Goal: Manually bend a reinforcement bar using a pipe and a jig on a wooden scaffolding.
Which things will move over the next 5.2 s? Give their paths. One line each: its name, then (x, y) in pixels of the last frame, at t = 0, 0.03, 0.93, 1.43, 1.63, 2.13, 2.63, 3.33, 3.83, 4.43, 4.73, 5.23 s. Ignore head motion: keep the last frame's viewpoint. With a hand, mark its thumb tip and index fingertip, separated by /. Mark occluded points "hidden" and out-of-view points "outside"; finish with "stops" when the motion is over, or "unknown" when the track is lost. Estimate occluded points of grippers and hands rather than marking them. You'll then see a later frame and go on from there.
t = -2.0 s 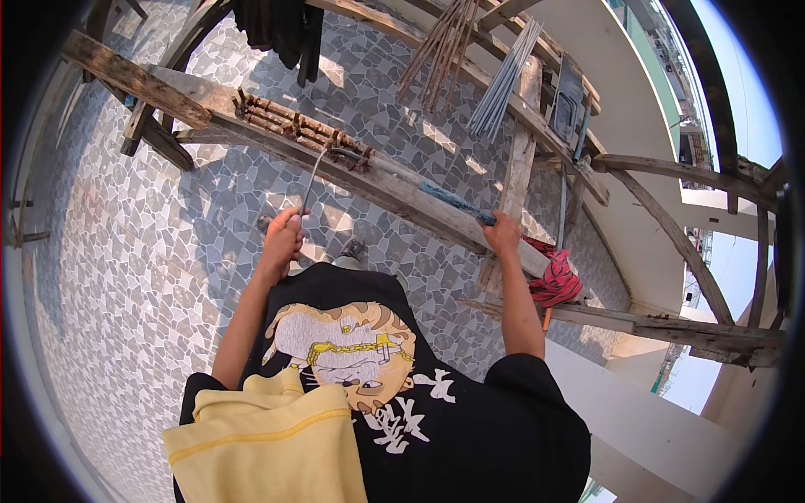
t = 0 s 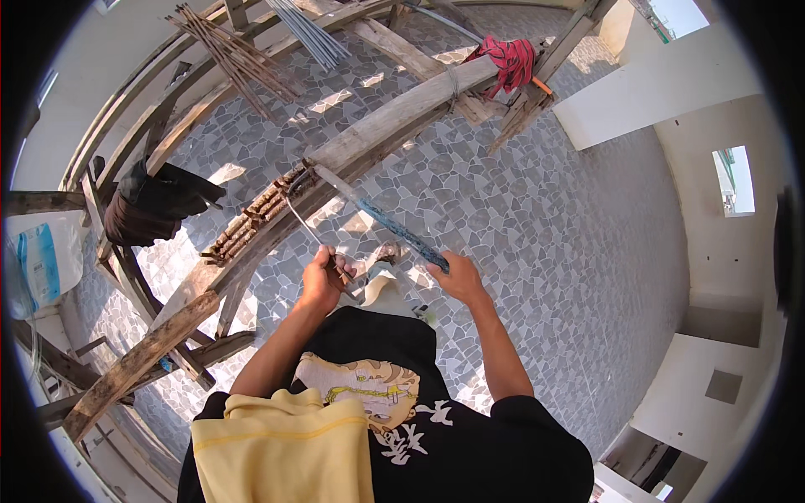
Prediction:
metal pipe with blue grip: (381, 218) (381, 217) (403, 253) (430, 234) (438, 199) (435, 158) (449, 198) (500, 220) (468, 240) (422, 218) (391, 200) (389, 207)
bent steel reinforcement bar: (288, 197) (286, 196) (295, 182) (299, 180) (300, 181) (303, 173) (306, 169) (307, 162) (306, 156) stops
left hand: (323, 243)/(333, 254) (322, 243)/(333, 253) (329, 241)/(340, 245) (350, 232)/(359, 230) (362, 215)/(370, 211) (374, 201)/(383, 197) (364, 211)/(374, 209) (357, 199)/(367, 191) (353, 196)/(365, 185) (340, 198)/(347, 194) (341, 189)/(354, 185) (355, 186)/(362, 156)
right hand: (430, 267)/(441, 265) (429, 266)/(441, 266) (438, 304)/(455, 308) (472, 267)/(484, 266) (486, 225)/(498, 221) (490, 171)/(500, 164) (496, 223)/(506, 221) (540, 245)/(545, 243) (527, 260)/(530, 258) (483, 247)/(493, 245) (450, 232)/(463, 229) (452, 241)/(459, 234)

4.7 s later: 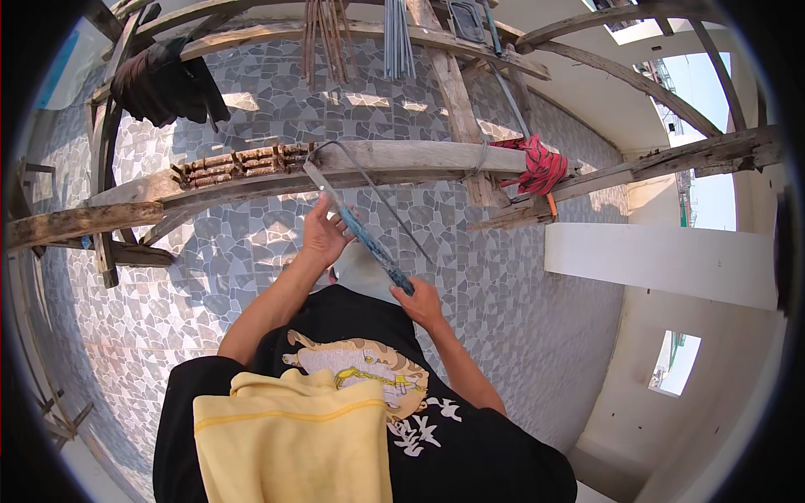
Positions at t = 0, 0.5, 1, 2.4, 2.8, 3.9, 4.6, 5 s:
metal pipe with blue grip: (360, 231) (354, 236) (358, 236) (386, 274) (421, 320) (417, 205) (387, 239) (384, 242)
bent steel reinforcement bar: (324, 145) (321, 145) (322, 145) (324, 145) (325, 149) (309, 152) (299, 157) (299, 157)
left hand: (324, 194)/(337, 196) (338, 201)/(361, 176) (337, 200)/(366, 173) (326, 180)/(361, 177) (337, 185)/(360, 182) (321, 217)/(343, 222) (292, 225)/(303, 247) (287, 226)/(287, 254)
right hand: (392, 290)/(405, 293) (389, 299)/(398, 296) (393, 292)/(405, 292) (419, 320)/(432, 321) (458, 363)/(466, 361) (400, 251)/(402, 266) (356, 281)/(355, 293) (353, 281)/(353, 296)

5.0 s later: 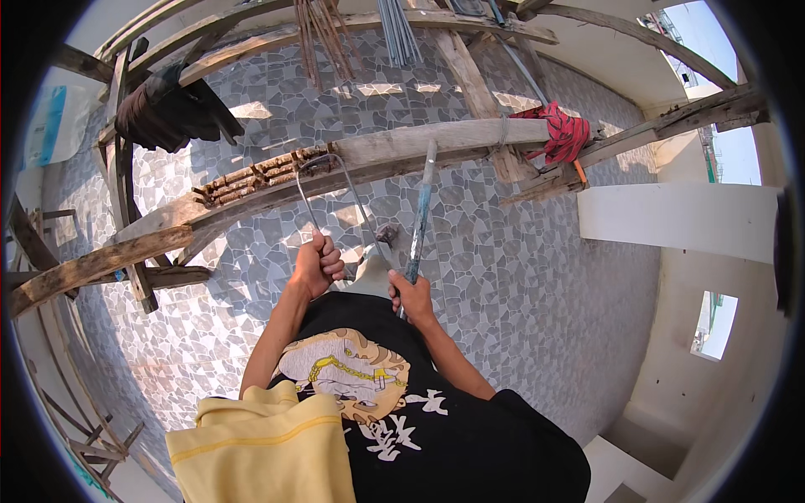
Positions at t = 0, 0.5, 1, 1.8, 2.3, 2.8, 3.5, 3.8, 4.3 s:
metal pipe with blue grip: (418, 228) (412, 228) (419, 132) (425, 132) (470, 149) (490, 155) (481, 142) (473, 131) (433, 120)
bent steel reinforcement bar: (318, 157) (315, 159) (288, 183) (263, 201) (267, 195) (269, 193) (267, 194) (264, 199) (261, 201)
left hand: (318, 226)/(322, 254) (291, 216)/(323, 215) (271, 190)/(288, 178) (257, 217)/(254, 207) (267, 211)/(263, 193) (272, 213)/(260, 190) (257, 214)/(253, 199) stops
right hand: (392, 271)/(393, 286) (394, 263)/(390, 275) (441, 200)/(446, 204) (465, 178)/(473, 176) (498, 207)/(503, 212) (522, 204)/(527, 203) (528, 159)/(529, 151) (516, 143)/(518, 134) (473, 121)/(474, 110)

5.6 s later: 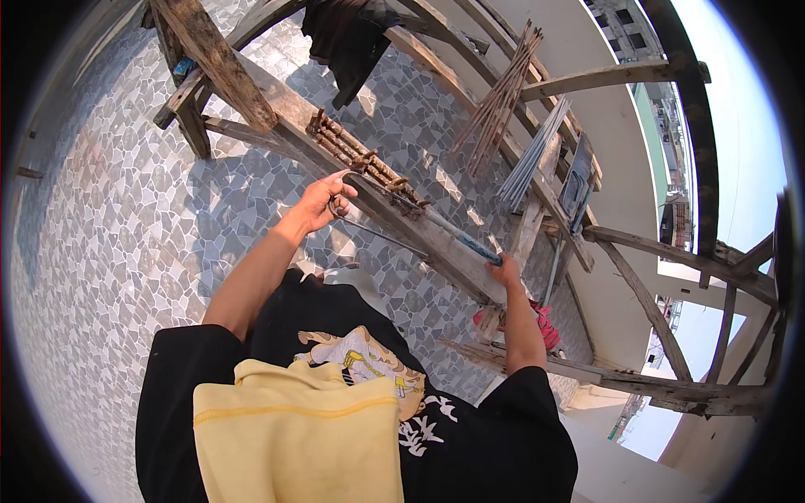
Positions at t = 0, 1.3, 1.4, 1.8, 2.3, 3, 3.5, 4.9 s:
metal pipe with blue grip: (465, 239) (459, 234) (458, 236) (461, 240) (433, 281) (394, 289) (395, 288) (377, 317)
bent steel reinforcement bar: (352, 179) (347, 177) (345, 176) (342, 168) (363, 175) (359, 182) (372, 183) (380, 195)
left hand: (341, 180)/(348, 168) (335, 175)/(341, 165) (334, 175)/(340, 165) (329, 168)/(339, 161) (341, 167)/(348, 164) (335, 177)/(345, 180) (339, 182)/(352, 175) (359, 170)/(355, 183)
right hand: (485, 264)/(494, 261) (483, 261)/(495, 258) (483, 263)/(495, 260) (481, 260)/(492, 260) (436, 313)/(443, 325) (371, 338)/(385, 332) (375, 333)/(385, 335) (362, 360)/(369, 366)

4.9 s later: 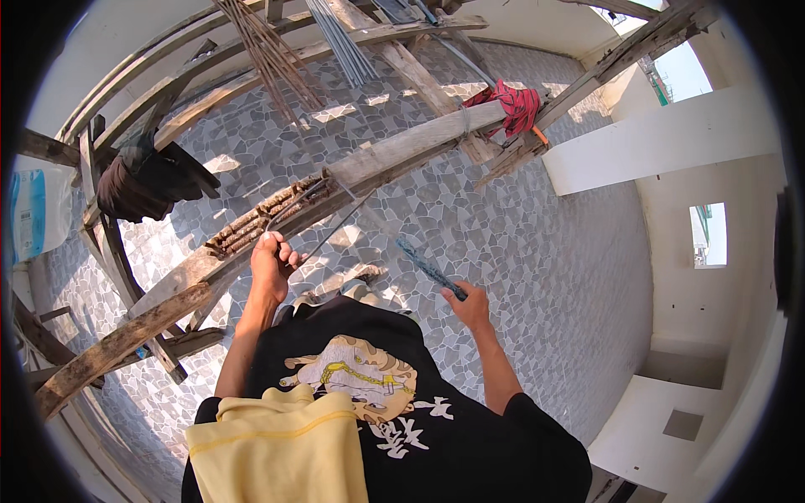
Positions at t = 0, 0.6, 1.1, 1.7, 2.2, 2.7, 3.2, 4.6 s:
metal pipe with blue grip: (414, 255) (391, 272) (392, 268) (422, 174) (396, 139) (403, 145) (396, 142) (391, 142)
bent steel reinforcement bar: (299, 216) (297, 213) (294, 213) (335, 225) stops
left hand: (270, 228)/(280, 236) (256, 230)/(266, 235) (251, 228)/(269, 234) (307, 249)/(318, 255) (325, 255)/(335, 253) stops
right hand: (444, 290)/(453, 285) (414, 308)/(422, 307) (417, 305)/(423, 308) (467, 181)/(473, 169) (434, 131)/(434, 117) (442, 136)/(441, 123) (438, 132)/(438, 118) (433, 133)/(432, 119)

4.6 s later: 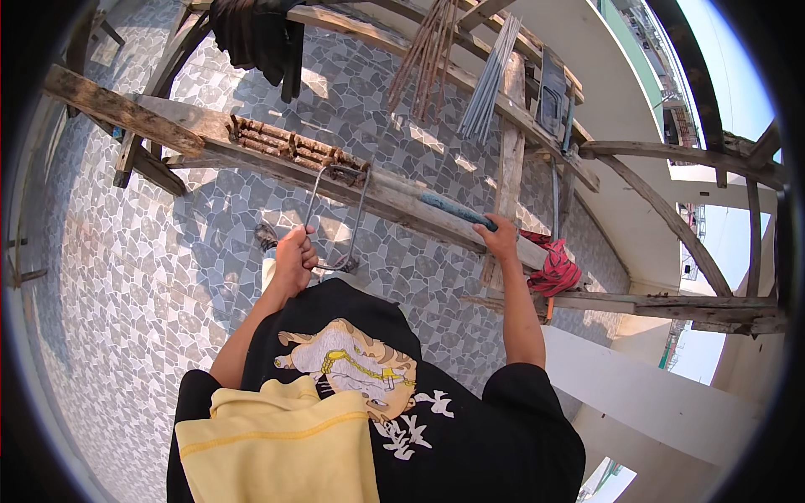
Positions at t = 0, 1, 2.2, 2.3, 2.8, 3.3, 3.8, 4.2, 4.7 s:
metal pipe with blue grip: (439, 201) (437, 208) (397, 258) (396, 258) (345, 268) (341, 299) (324, 334) (366, 321) (437, 295)
bent steel reinforcement bar: (337, 214) (331, 212) (335, 209) (337, 210) (344, 208) (341, 210) (342, 211) (365, 190) (319, 170)
left hand: (302, 227)/(310, 230) (301, 225)/(302, 234) (315, 222)/(312, 229) (315, 222)/(312, 228) (327, 220)/(322, 228) (318, 218)/(315, 233) (321, 233)/(322, 236) (321, 208)/(311, 216) (296, 194)/(286, 190)
right hand: (476, 227)/(486, 217) (466, 232)/(481, 227) (409, 319)/(416, 323) (405, 320)/(411, 325) (323, 321)/(326, 334) (322, 358)/(324, 369) (312, 379)/(311, 389) (341, 369)/(327, 375) (406, 348)/(392, 356)

